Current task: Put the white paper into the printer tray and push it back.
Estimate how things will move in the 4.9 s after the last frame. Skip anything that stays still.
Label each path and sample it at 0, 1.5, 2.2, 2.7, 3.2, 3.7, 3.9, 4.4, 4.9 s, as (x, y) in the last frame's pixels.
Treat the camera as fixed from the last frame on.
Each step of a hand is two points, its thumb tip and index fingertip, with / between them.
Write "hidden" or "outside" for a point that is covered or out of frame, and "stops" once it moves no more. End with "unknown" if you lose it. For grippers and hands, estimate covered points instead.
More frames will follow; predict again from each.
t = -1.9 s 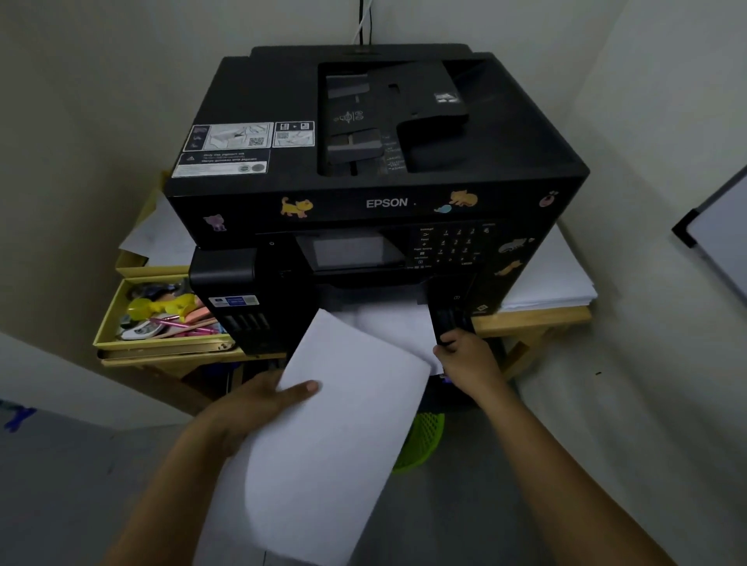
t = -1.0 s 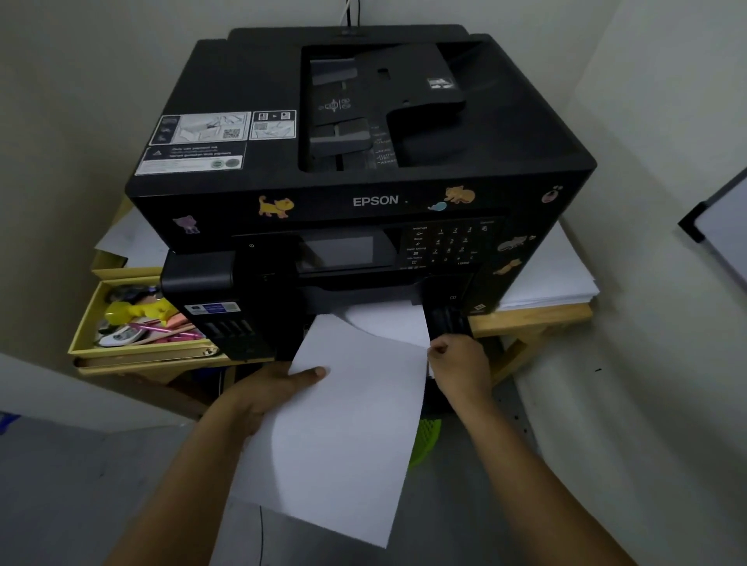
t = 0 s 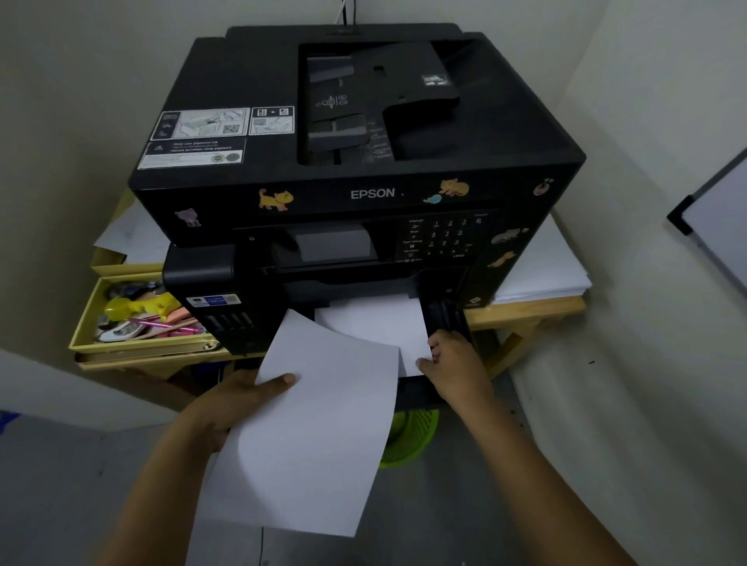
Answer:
stack of white paper: (313, 422) (302, 419) (350, 414) (358, 408) (357, 379) (342, 352) (340, 348) (350, 343) (353, 332)
black printer paper tray: (411, 383) (411, 383) (389, 378) (385, 372) (381, 342) (402, 325) (397, 327) (391, 320) (389, 314)
stack of white paper: (379, 327) (398, 338) stops
left hand: (298, 375)/(296, 379) (284, 381)/(289, 383) (310, 432)/(307, 416) (325, 418)/(323, 393) (324, 390)/(322, 360) (321, 352)/(320, 324) (319, 349)/(314, 320) (327, 362)/(323, 322) (327, 356)/(319, 328)
right hand: (422, 358)/(431, 346) (435, 353)/(438, 340) (420, 398)/(436, 369) (417, 405)/(429, 377) (412, 376)/(423, 349) (406, 341)/(426, 318) (419, 338)/(438, 322) (431, 329)/(459, 312) (427, 318)/(447, 305)

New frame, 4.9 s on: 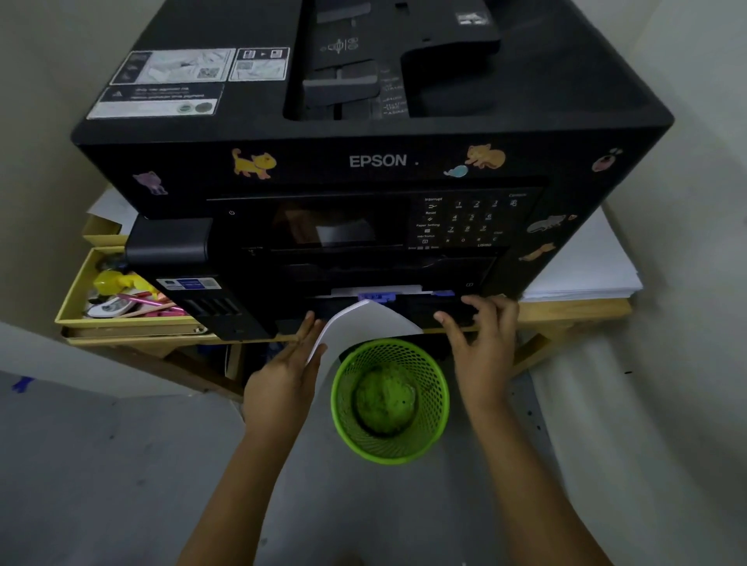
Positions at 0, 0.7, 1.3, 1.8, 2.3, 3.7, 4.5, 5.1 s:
stack of white paper: (354, 327) (364, 324) (371, 318) (375, 321) (331, 358) (242, 400) (223, 456) (244, 494)
black printer paper tray: (397, 308) (396, 300) (398, 295) (405, 294) (394, 291) (394, 291) hidden hidden
black printer paper tray: hidden hidden hidden hidden (384, 269) (383, 276) (399, 336) (408, 356)
left hand: (322, 353)/(315, 319) (326, 344)/(319, 312) (334, 336)/(324, 307) (341, 338)/(330, 302) (301, 365)/(298, 355) (204, 392)/(216, 386) (156, 406)/(175, 408) (164, 443)/(183, 444)
right hand: (441, 316)/(466, 302) (446, 308)/(464, 308) (445, 301)/(467, 312) (444, 297)/(467, 311) (428, 300)/(433, 300) (387, 277)/(385, 293) (398, 389)/(396, 386) (393, 438)/(394, 440)

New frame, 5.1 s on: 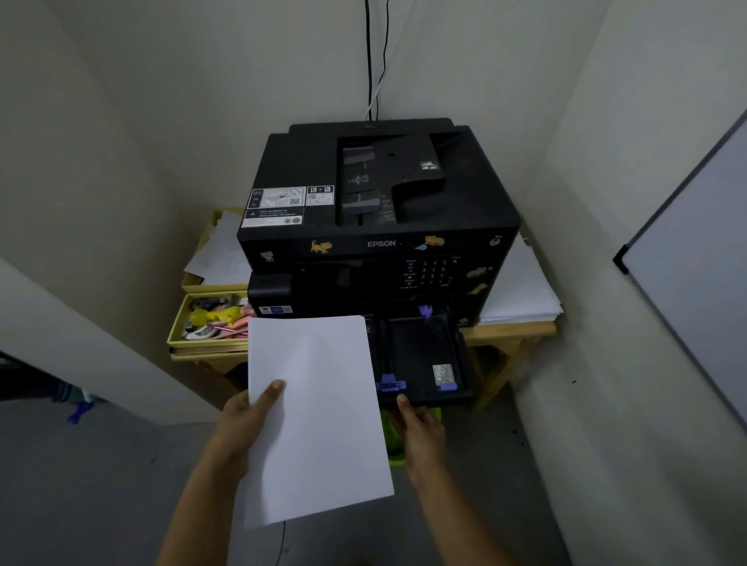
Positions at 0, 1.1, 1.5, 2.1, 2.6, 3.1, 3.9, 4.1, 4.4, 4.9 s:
stack of white paper: (316, 414) (366, 408) (373, 402) (393, 381) (397, 379) (399, 378) (395, 373) (391, 365) stops
black printer paper tray: (403, 359) (446, 359) stops
left hand: (280, 382)/(282, 390) (334, 376)/(335, 383) (341, 367)/(340, 375) (347, 347)/(344, 359) (351, 359)/(352, 365) (355, 350)/(365, 356) (350, 348)/(351, 355) (346, 341)/(344, 348) stops
right hand: (394, 399)/(395, 405) (406, 385)/(407, 383) (409, 385)/(413, 374) (425, 366)/(423, 363) (428, 364)/(427, 364) (432, 367)/(431, 367) (423, 358)/(426, 362) (422, 352)/(421, 358) stops

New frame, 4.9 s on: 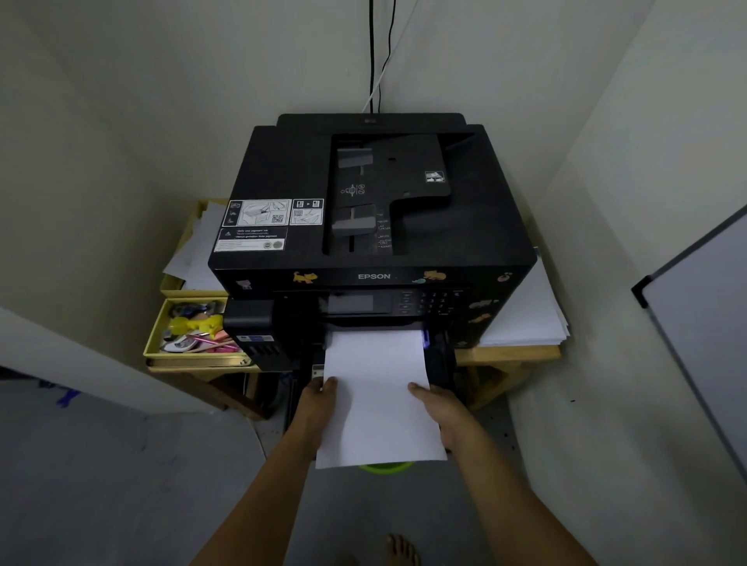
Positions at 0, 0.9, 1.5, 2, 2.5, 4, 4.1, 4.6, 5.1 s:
stack of white paper: (378, 397) (377, 387) (371, 382) (372, 379) (374, 379) (374, 379) (375, 380) (370, 382) (367, 386)
left hand: (331, 378)/(329, 379) (331, 380)/(334, 386) (324, 394)/(332, 383) (321, 394)/(323, 392) (322, 405)/(325, 397) (326, 405)/(323, 394) (325, 404)/(324, 397) (333, 408)/(324, 398) (328, 408)/(322, 403)
right hand: (408, 385)/(408, 392) (414, 376)/(414, 384) (423, 391)/(420, 390) (423, 388)/(422, 388) (429, 395)/(425, 391) (424, 398)/(429, 381) stops

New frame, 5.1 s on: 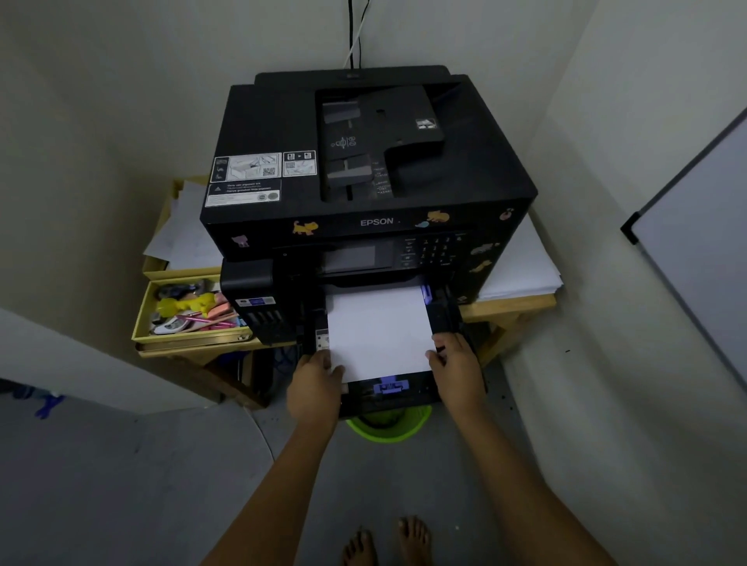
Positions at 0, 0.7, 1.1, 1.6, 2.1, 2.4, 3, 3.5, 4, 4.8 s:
stack of white paper: (379, 333) (383, 289) (383, 289) (383, 289) (383, 289) (383, 289) (383, 289) hidden hidden hidden
black printer paper tray: (381, 356) (384, 355) (386, 355) (380, 325) (377, 307) (381, 307) (382, 297) (383, 293) stops
left hand: (337, 368)/(330, 364) (344, 377)/(334, 363) (343, 373)/(334, 358) (336, 324)/(327, 314) (360, 318)/(328, 280) (355, 322)/(330, 293) (352, 310)/(339, 288) (350, 301)/(333, 282) (336, 306)/(317, 284) (336, 302)/(313, 283)
right hand: (431, 353)/(434, 338) (441, 361)/(439, 353) (440, 361)/(440, 354) (429, 316)/(430, 309) (417, 287)/(425, 273) (444, 290)/(473, 273) (479, 267)/(499, 253) (483, 257)/(495, 255) (435, 298)/(456, 276) (432, 291)/(440, 276)

